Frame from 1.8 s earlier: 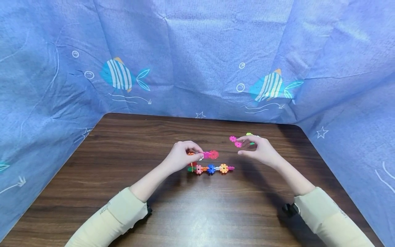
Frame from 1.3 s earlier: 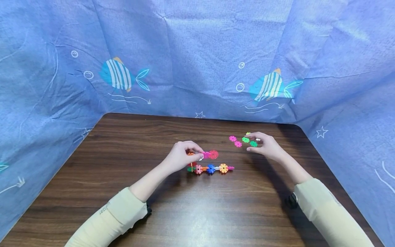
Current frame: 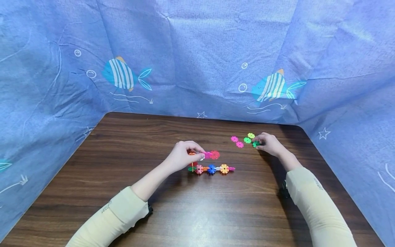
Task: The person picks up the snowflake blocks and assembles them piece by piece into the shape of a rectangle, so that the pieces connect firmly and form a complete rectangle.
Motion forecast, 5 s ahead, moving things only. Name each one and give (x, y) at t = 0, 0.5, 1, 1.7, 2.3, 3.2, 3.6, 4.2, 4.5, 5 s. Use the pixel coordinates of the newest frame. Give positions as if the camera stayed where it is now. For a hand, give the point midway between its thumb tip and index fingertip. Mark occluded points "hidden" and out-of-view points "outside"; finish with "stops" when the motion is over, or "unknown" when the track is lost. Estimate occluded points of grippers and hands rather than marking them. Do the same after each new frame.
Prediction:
dark green snowflake block: (256, 144) (256, 145) (251, 141) (239, 143) (227, 151) (221, 156) stops
right hand: (256, 145) (255, 146) (250, 143) (236, 144) (226, 152) (221, 157) (220, 158) (220, 158) (226, 154) (237, 145)

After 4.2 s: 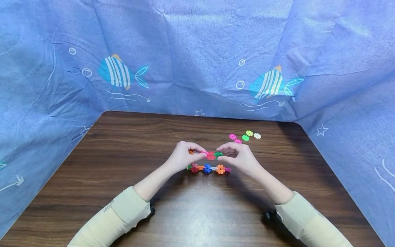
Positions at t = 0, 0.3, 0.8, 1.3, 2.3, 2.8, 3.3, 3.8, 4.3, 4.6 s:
pink snowflake block: (238, 141) (238, 141) (238, 141) (238, 141) (238, 142) (238, 142) (240, 140) (237, 140) (233, 144) (229, 152)
right hand: (218, 155) (223, 152) (235, 143) (239, 140) (239, 142) (239, 142) (242, 140) (238, 139) (234, 142) (230, 149)

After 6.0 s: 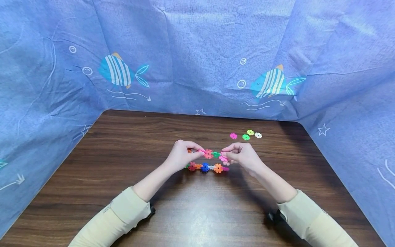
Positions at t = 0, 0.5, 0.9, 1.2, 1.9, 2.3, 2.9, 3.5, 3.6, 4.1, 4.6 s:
multicolored snowflake block assembly: (201, 164) (202, 164) (207, 159) (203, 163) (204, 165) (203, 165) (201, 165) (199, 165) stops
dark green snowflake block: (216, 155) (217, 153) (215, 155) (216, 154) (216, 155) (215, 156) (212, 157) (210, 157) stops
pink snowflake block: (223, 158) (224, 156) (222, 155) (223, 156) (222, 159) (221, 160) (219, 157) (217, 157) stops
left hand: (204, 153) (211, 155) (214, 156) (214, 156) (215, 157) (214, 158) (211, 159) (208, 158) stops
right hand: (223, 154) (224, 152) (222, 152) (222, 152) (220, 154) (219, 155) (233, 148) (242, 136) (242, 135) (235, 134) (233, 137)

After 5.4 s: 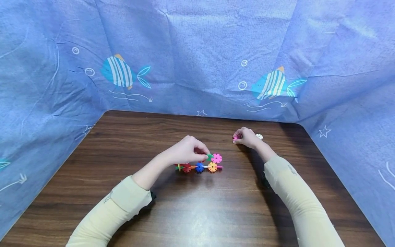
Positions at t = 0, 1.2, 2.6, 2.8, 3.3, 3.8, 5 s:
multicolored snowflake block assembly: (199, 166) (199, 165) (199, 165) (200, 166) (200, 166) (199, 165) (183, 171)
dark green snowflake block: (210, 158) (209, 153) (209, 152) (210, 153) (209, 154) (208, 150) (189, 143)
pink snowflake block: (217, 158) (215, 154) (215, 153) (216, 154) (216, 156) (215, 153) (195, 140)
magenta snowflake block: (236, 137) (231, 137) (225, 150) (224, 151) (222, 153) (222, 150) (201, 137)
left hand: (209, 159) (209, 154) (210, 154) (212, 156) (214, 157) (212, 154) (192, 142)
right hand: (235, 141) (229, 138) (223, 153) (222, 154) (221, 156) (221, 152) (248, 141)

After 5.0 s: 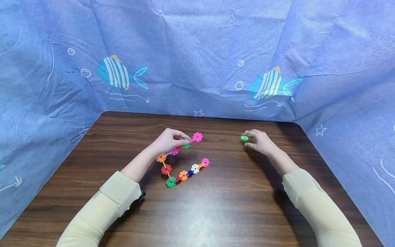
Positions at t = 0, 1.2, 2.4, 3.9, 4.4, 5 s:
multicolored snowflake block assembly: (181, 171) (192, 185) (205, 184) (208, 184) stops
dark green snowflake block: (186, 143) (194, 155) (197, 155) (201, 155) (198, 156) (198, 158)
pink snowflake block: (192, 140) (196, 149) (198, 149) (202, 148) (199, 150) (198, 152)
magenta snowflake block: (197, 137) (198, 143) (199, 142) (202, 141) (201, 143) (200, 145)
light green snowflake block: (244, 138) (247, 139) (230, 135) (210, 142) (208, 143) (207, 145)
left hand: (189, 142) (194, 153) (196, 146) stops
right hand: (245, 140) (246, 141) (230, 135) (211, 143) (210, 145) (207, 148)

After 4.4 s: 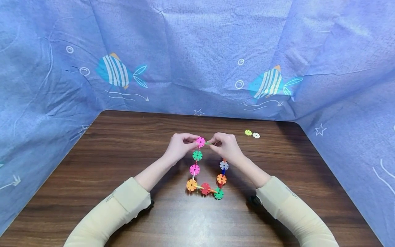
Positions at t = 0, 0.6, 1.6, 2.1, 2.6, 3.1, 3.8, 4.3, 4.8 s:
dark green snowflake block: (197, 156) (198, 158) (194, 161) (191, 162) (192, 163) (192, 162) (192, 162) stops
pink snowflake block: (199, 149) (198, 152) (194, 154) (191, 155) (192, 156) (192, 155) (192, 155) (193, 155) (195, 153)
magenta snowflake block: (201, 142) (199, 145) (194, 146) (191, 148) (191, 149) (192, 149) (192, 148) (192, 148) (195, 146)
light green snowflake block: (208, 143) (206, 145) (202, 146) (198, 148) (199, 149) (199, 149) (200, 148) (201, 147) (203, 146)
yellow snowflake block: (248, 132) (248, 132) (248, 132) (248, 132) (248, 132) (248, 135) (244, 135) (239, 131) (227, 133)
left hand: (199, 142) (198, 144) (192, 146) (190, 148) (191, 149) (191, 149) (191, 148) (193, 147) (195, 145)
right hand: (210, 144) (207, 147) (226, 140) (243, 135) (249, 134) (249, 136) (247, 134) (241, 130) (229, 132)

